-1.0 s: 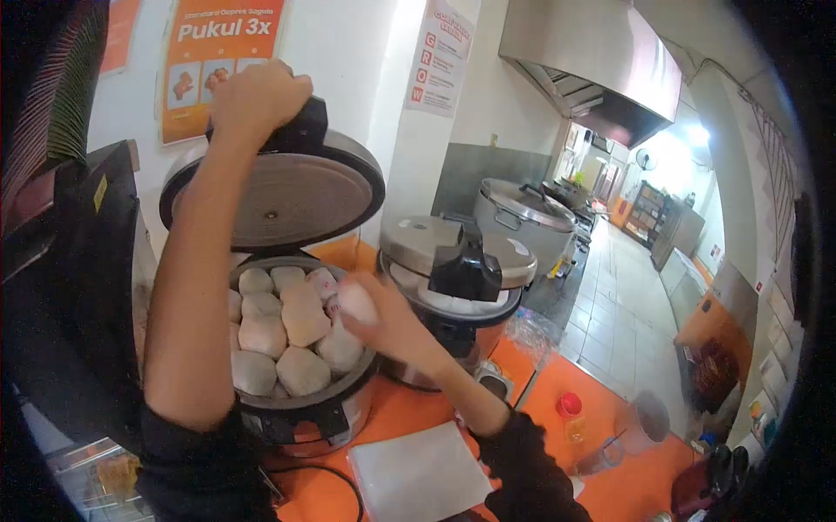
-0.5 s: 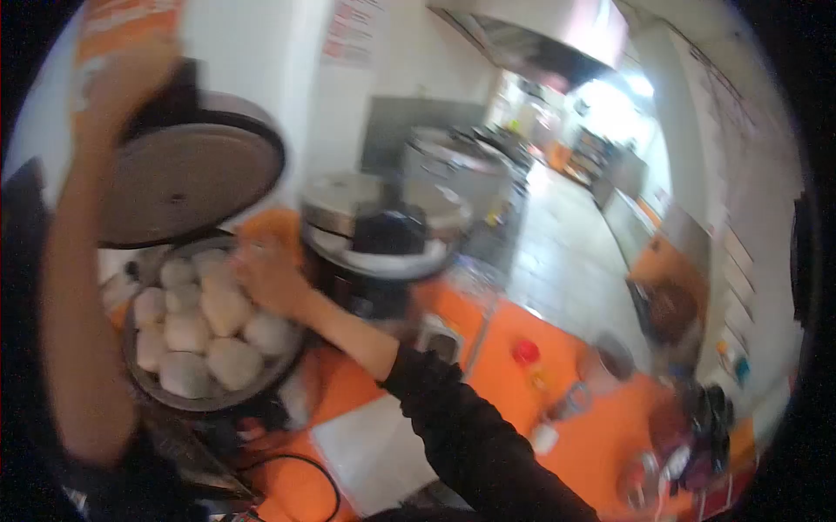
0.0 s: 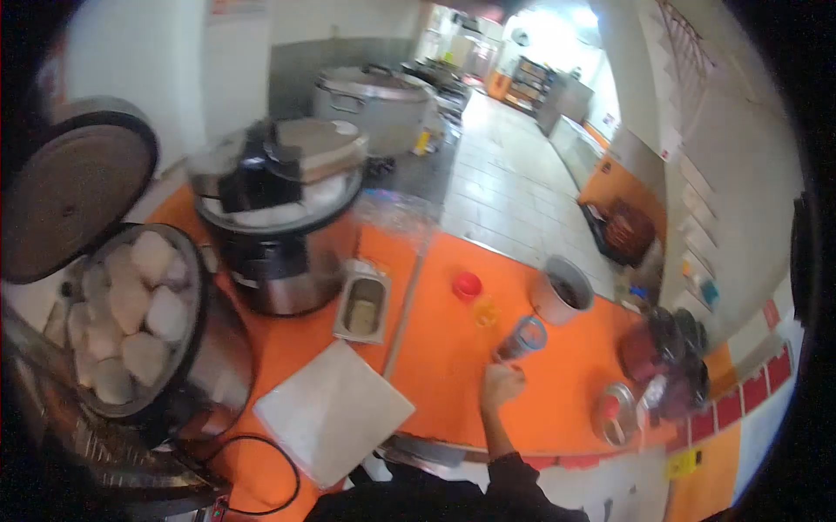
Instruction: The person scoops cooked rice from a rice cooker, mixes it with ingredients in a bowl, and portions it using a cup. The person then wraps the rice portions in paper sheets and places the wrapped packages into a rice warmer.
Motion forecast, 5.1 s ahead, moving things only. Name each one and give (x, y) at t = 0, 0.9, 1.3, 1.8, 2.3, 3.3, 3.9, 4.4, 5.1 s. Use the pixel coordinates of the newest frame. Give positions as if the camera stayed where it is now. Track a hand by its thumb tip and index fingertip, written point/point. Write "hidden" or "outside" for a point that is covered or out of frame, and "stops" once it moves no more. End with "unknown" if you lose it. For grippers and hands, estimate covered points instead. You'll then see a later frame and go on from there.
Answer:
hinged rice warmer lid with black handle: (73, 196) (37, 208) (37, 205) (37, 203) (62, 265) (86, 238) (76, 243) (73, 246) (40, 259)
stack of white wrapping sheets: (334, 411) (334, 411) (334, 411) (334, 411) (334, 411) (318, 416) (319, 420) (346, 447) (334, 424)
right hand: (497, 368)/(513, 368) (59, 372)/(44, 322) (78, 365)/(61, 332) (59, 340)/(52, 318) (294, 463)/(265, 439) (351, 417)/(340, 395) (323, 423)/(323, 404) (364, 448)/(349, 434) (364, 438)/(343, 408)

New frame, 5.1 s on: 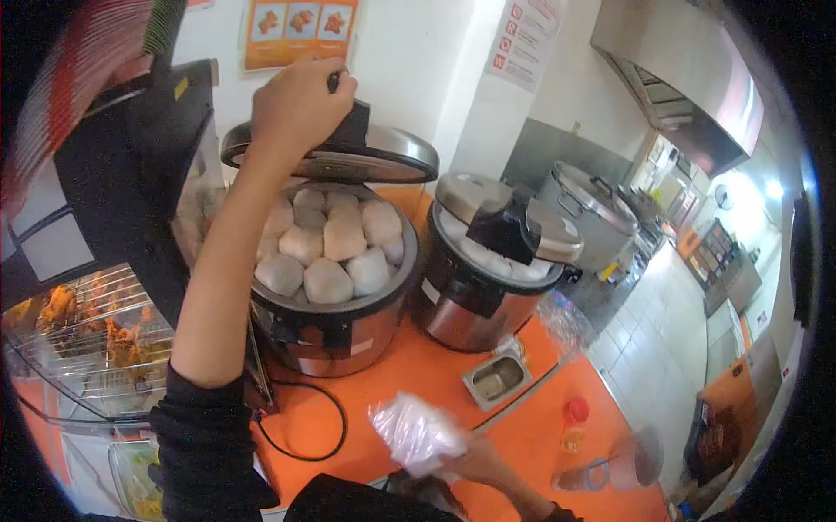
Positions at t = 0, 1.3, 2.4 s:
hinged rice warmer lid with black handle: (333, 153) (329, 105) (360, 194)
stack of white wrapping sheets: (418, 433) (390, 188) hidden
left hand: (346, 77)/(337, 71) (361, 17)/(349, 22) (338, 150)/(339, 139)
right hand: (439, 456)/(444, 425) (342, 183)/(342, 179) (456, 433)/(434, 410)

